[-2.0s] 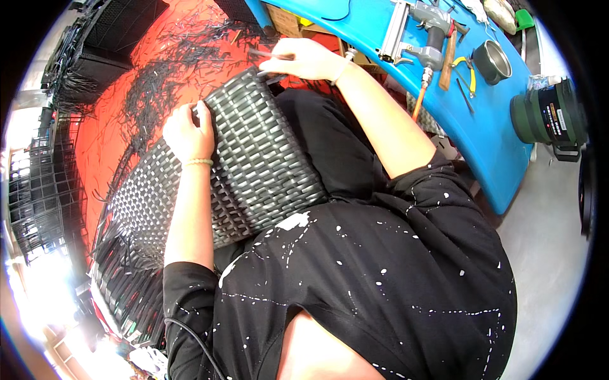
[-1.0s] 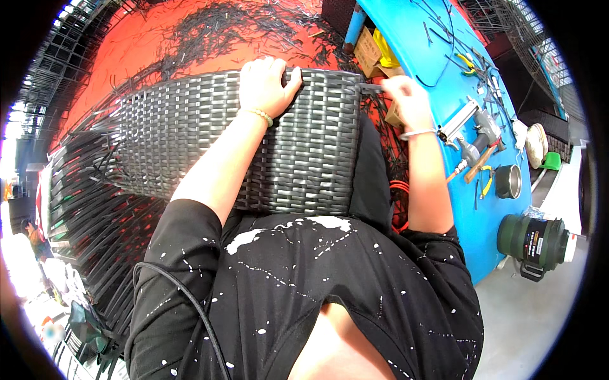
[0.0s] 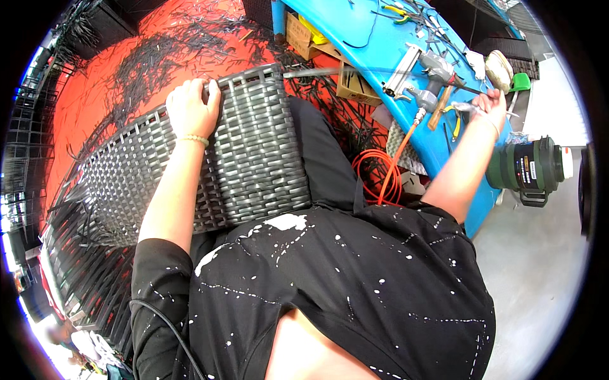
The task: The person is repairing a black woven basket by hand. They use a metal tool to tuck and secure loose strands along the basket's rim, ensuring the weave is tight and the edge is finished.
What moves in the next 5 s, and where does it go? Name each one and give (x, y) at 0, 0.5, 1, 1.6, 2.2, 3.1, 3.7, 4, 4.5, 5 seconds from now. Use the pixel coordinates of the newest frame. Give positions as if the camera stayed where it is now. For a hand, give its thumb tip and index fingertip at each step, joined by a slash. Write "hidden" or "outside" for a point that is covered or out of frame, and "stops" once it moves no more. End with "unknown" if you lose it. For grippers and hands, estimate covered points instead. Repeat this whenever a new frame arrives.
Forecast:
black woven basket: (200, 161) (180, 168) (179, 172) (206, 159) (229, 152) (277, 135) (263, 138) (246, 134) (206, 156) (196, 164)
metal weaving tool: (504, 111) (352, 91) (304, 66) (335, 58) (335, 135) (315, 144) (316, 145) (323, 144) (338, 132) (353, 119)
left hand: (213, 84)/(205, 85) (234, 179)/(210, 143) (215, 193)/(193, 164) (169, 215)/(144, 200) (229, 120)/(219, 86) (295, 100)/(304, 63) (293, 117)/(302, 81) (280, 159)/(286, 116) (263, 200)/(263, 158) (189, 126)/(170, 98)
right hand: (499, 87)/(491, 87) (326, 104)/(325, 95) (282, 78)/(291, 86) (313, 65)/(320, 80) (315, 140)/(323, 142) (307, 146)/(318, 150) (306, 147)/(318, 149) (308, 147)/(318, 146) (318, 140)/(317, 134) (335, 126)/(331, 118)

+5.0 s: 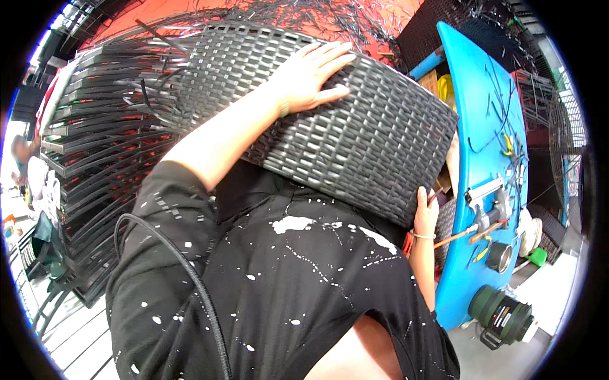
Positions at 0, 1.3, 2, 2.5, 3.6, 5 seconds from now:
black woven basket: (304, 119) (318, 120) (321, 124) (307, 112) (312, 108) (339, 134)
metal weaving tool: (434, 195) (462, 186) (463, 183) (466, 184) (464, 180) (433, 159)
left hand: (345, 90)/(352, 55) (250, 103)/(262, 77) (244, 135)/(249, 94) (279, 188)/(285, 142) (184, 130)/(178, 113) (402, 97)/(403, 69)
right hand: (420, 189)/(419, 181) (452, 178)/(452, 177) (452, 176)/(450, 173) (453, 175)/(458, 172) (452, 174)/(455, 169) (427, 151)/(417, 148)

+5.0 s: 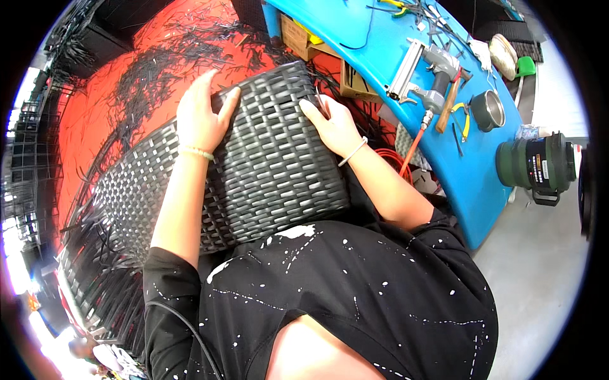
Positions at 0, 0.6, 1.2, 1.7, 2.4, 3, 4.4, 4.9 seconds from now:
black woven basket: (219, 171) (235, 164) (232, 161) (217, 168) (215, 181) (217, 180) (212, 182) (208, 183)
metal weaving tool: (320, 102) (322, 71) (316, 68) (312, 70) (304, 70) (294, 70) (292, 66) (294, 61)
left hand: (235, 92)/(214, 71) (217, 92)/(208, 91) (215, 92)/(206, 93) (230, 91)/(214, 94) (241, 89)/(220, 98) (241, 88)/(221, 97) (239, 89)/(219, 90) (238, 92)/(220, 88)
right hand: (302, 104)/(300, 106) (305, 76)/(292, 80) (314, 73)/(305, 86) (316, 75)/(322, 72) (306, 72)/(320, 73) (296, 73)/(313, 72) (290, 71)/(301, 77) (294, 68)/(307, 70)

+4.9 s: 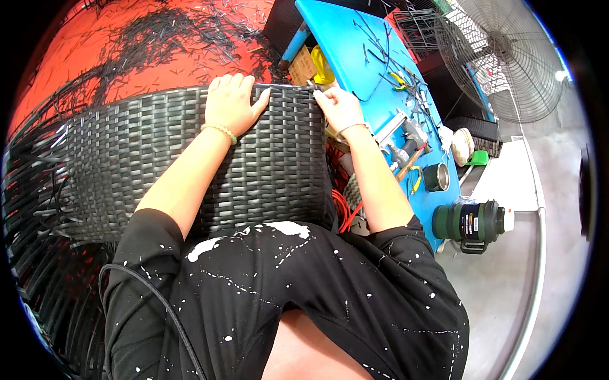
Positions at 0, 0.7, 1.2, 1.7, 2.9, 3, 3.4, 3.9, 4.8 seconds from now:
metal weaving tool: (316, 89) (327, 82) (314, 63) (303, 70) (400, 59) (379, 60) (286, 76) (326, 71) (291, 80)
long black wicker strand: hidden hidden hidden hidden hidden hidden hidden (297, 86) (280, 84)
left hand: (267, 93)/(250, 81) (265, 93)/(251, 81) (262, 92)/(249, 81) (257, 92)/(246, 81) (266, 81)/(243, 85) (265, 80)/(242, 85) (260, 78)/(244, 82) (258, 84)/(243, 84) (259, 84)/(242, 86)
right hand: (315, 95)/(321, 100) (326, 89)/(325, 103) (311, 75)/(321, 73) (296, 87)/(307, 89) (374, 64)/(382, 71) (367, 53)/(368, 59) (293, 82)/(307, 85) (300, 82)/(307, 87) (299, 85)/(312, 86)

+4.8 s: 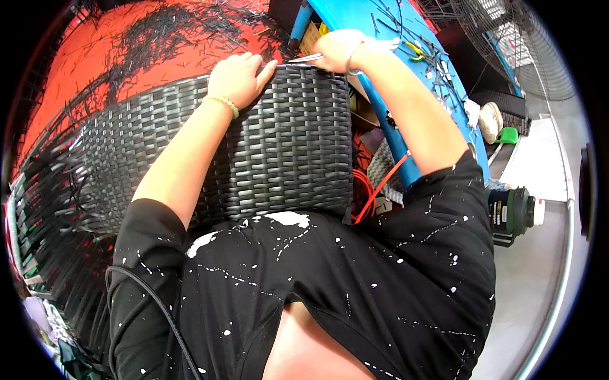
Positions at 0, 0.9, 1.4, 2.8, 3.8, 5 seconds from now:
black woven basket: (224, 150) (223, 151) (225, 148) (205, 153) (217, 156) (229, 153)
metal weaving tool: (305, 59) (392, 53) (305, 57) hidden (274, 53) hidden
long black wicker strand: (295, 64) (332, 67) hidden (354, 70) (370, 41) (165, 43)
left hand: (272, 66)/(254, 69) (272, 66)/(256, 70) (273, 64)/(256, 68) (283, 65)/(265, 71) (237, 67)/(222, 77) (260, 71)/(247, 51)
right hand: (315, 63)/(329, 63) (365, 66)/(374, 73) (303, 63)/(323, 56) (421, 70)/(425, 67) (277, 51)/(286, 51) outside

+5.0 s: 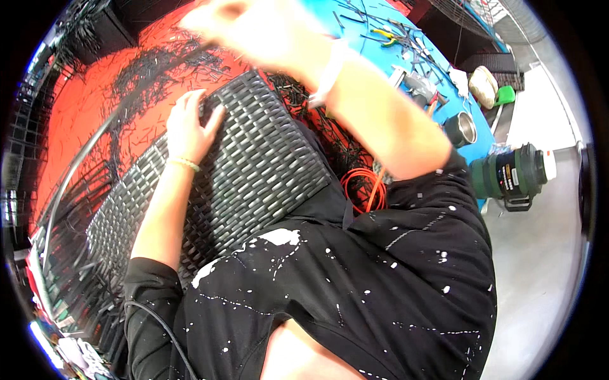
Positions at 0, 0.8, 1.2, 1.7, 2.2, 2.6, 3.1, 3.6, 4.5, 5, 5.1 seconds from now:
black woven basket: (209, 185) (213, 164) (220, 159) (224, 154) (228, 153) (229, 154) (230, 152) (232, 152) (228, 158) stops
metal weaving tool: hidden (293, 80) (264, 76) (265, 76) (262, 75) (263, 76) (263, 76) (260, 77) (257, 76) stops
long black wicker strand: (109, 119) (150, 102) (171, 105) (179, 97) (193, 95) (194, 87) (192, 91) (201, 78) (203, 85) stops
left hand: (219, 104)/(204, 89) (234, 72)/(230, 75) (233, 78)/(231, 72) (240, 74)/(239, 67) (230, 79)/(229, 72) (240, 72)/(240, 65) (221, 81)/(222, 77) (236, 78)/(230, 77) (243, 58)/(238, 59) (236, 65)/(235, 63) (236, 63)/(236, 61)
right hand: (198, 23)/(212, 30) (276, 83)/(279, 75) (256, 77)/(254, 71) (257, 77)/(255, 71) (257, 76)/(253, 69) (257, 76)/(254, 70) (256, 77)/(253, 70) (254, 76)/(252, 69) (244, 87)/(248, 71) stops

